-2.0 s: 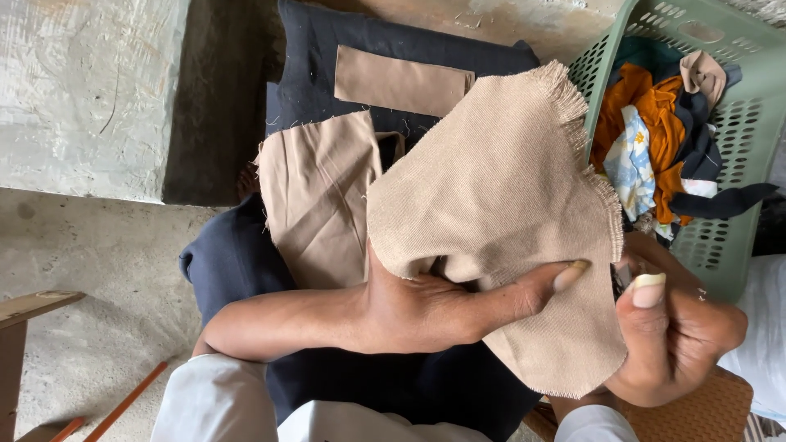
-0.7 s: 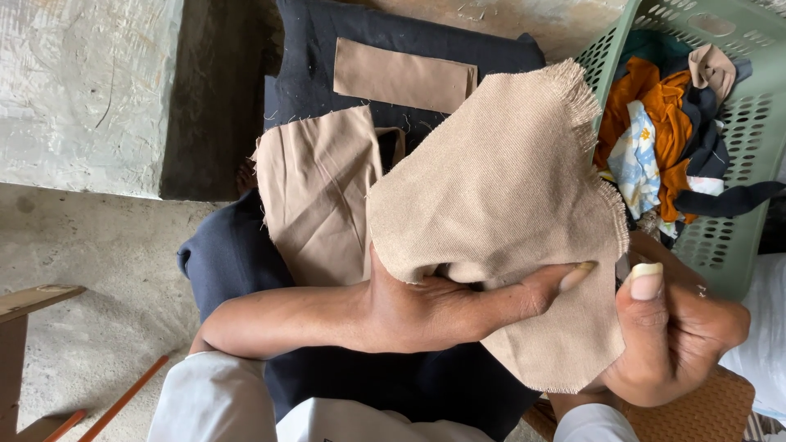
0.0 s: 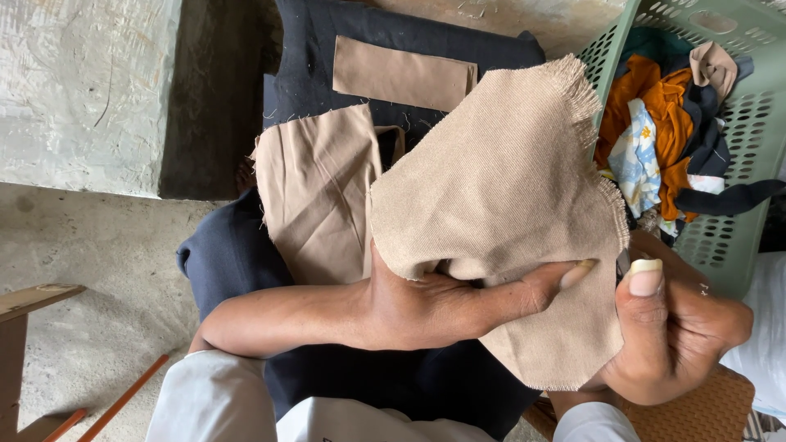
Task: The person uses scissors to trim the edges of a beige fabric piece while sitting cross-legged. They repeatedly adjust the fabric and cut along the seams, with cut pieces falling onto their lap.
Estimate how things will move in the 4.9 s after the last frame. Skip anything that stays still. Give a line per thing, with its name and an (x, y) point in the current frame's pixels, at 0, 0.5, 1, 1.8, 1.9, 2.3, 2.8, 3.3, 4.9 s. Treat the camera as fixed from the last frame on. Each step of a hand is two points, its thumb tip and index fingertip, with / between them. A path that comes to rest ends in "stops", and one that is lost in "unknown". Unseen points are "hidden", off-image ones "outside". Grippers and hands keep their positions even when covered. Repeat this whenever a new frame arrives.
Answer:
beige fabric piece with frayed edge: (512, 211) (513, 212) (514, 211) (514, 202) (512, 196) (513, 195) (518, 191) (493, 147) (530, 208)
small black thread-snip scissors: (623, 264) (621, 262) (620, 261) (618, 255) (619, 253) (650, 254) (712, 241) (645, 260) (662, 236)
left hand: (550, 271)/(546, 261) (543, 279)/(555, 250) (544, 270)/(545, 259) (552, 268)/(561, 255) (563, 264)/(554, 248) (559, 266)/(566, 237) (564, 251)/(563, 227) (499, 231)/(540, 215) (565, 257)/(528, 210)
right hand: (638, 276)/(663, 290) (634, 272)/(662, 295) (632, 272)/(661, 291) (633, 262)/(662, 301) (637, 260)/(652, 304) (620, 272)/(622, 246) (658, 211)/(660, 247) (567, 236)/(600, 246) (677, 242)/(669, 199)

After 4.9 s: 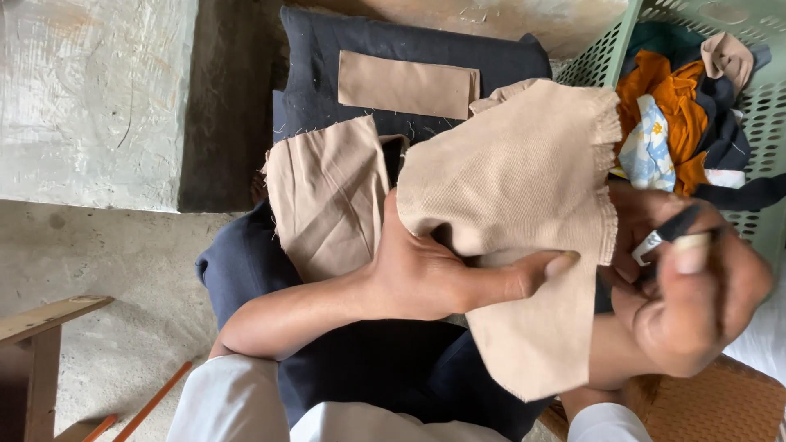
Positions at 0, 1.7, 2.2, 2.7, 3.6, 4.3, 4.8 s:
beige fabric piece with frayed edge: (522, 215) (607, 274) (597, 299) (612, 262) (552, 168) (550, 154) (534, 182)
small black thread-snip scissors: (663, 237) (747, 314) (741, 344) outside (669, 220) (653, 210) (625, 231)
left hand: (558, 263)/(520, 218) (399, 421)/(401, 376) unknown
right hand: (678, 244)/(670, 199) (672, 282)/(688, 276) (660, 309)/(667, 329) (700, 279)/(686, 304) (581, 215)/(610, 195) (710, 217)/(649, 172) (630, 235)/(639, 238)

